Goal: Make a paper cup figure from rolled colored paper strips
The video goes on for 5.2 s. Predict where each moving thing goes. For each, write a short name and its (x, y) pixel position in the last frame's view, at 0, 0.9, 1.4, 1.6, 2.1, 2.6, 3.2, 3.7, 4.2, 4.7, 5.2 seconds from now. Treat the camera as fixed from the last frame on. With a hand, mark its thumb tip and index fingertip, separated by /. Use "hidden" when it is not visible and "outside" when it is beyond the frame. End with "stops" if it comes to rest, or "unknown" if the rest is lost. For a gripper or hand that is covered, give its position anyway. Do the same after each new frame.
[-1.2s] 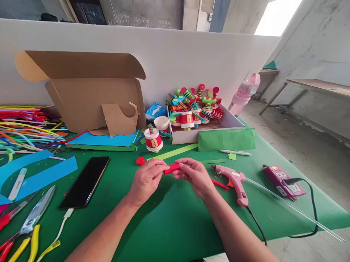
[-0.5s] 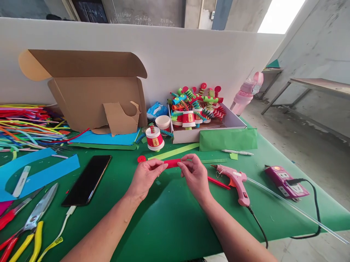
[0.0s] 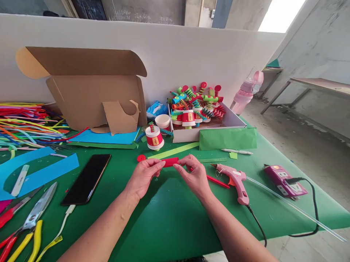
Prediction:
folded red paper strip: (171, 162) (171, 163) (170, 163) (169, 164) (177, 169) outside outside outside outside outside outside
pink hot glue gun: (236, 178) (236, 178) (236, 178) (236, 178) (236, 178) (235, 183) (221, 173) hidden hidden hidden outside
left hand: (167, 162)/(165, 165) (170, 165)/(165, 167) (168, 162)/(164, 167) (168, 162)/(164, 167) (170, 164)/(169, 166) (246, 195)/(240, 183) (239, 177)/(223, 172) unknown
right hand: (174, 164)/(175, 165) (175, 161)/(176, 167) (174, 162)/(176, 167) (173, 165)/(174, 167) (193, 176)/(187, 176) outside unknown

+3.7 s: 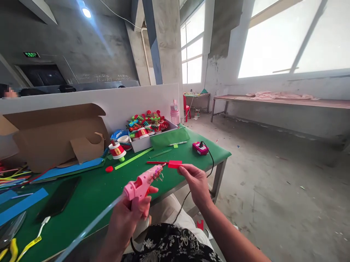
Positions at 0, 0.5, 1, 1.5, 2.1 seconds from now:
pink hot glue gun: (141, 187) (160, 196) stops
left hand: (149, 192)/(151, 189) (166, 205)/(158, 198) (169, 204)/(160, 199) (168, 203)/(157, 195) (168, 203)/(156, 194)
right hand: (179, 167)/(177, 167) (176, 170)/(172, 170) stops

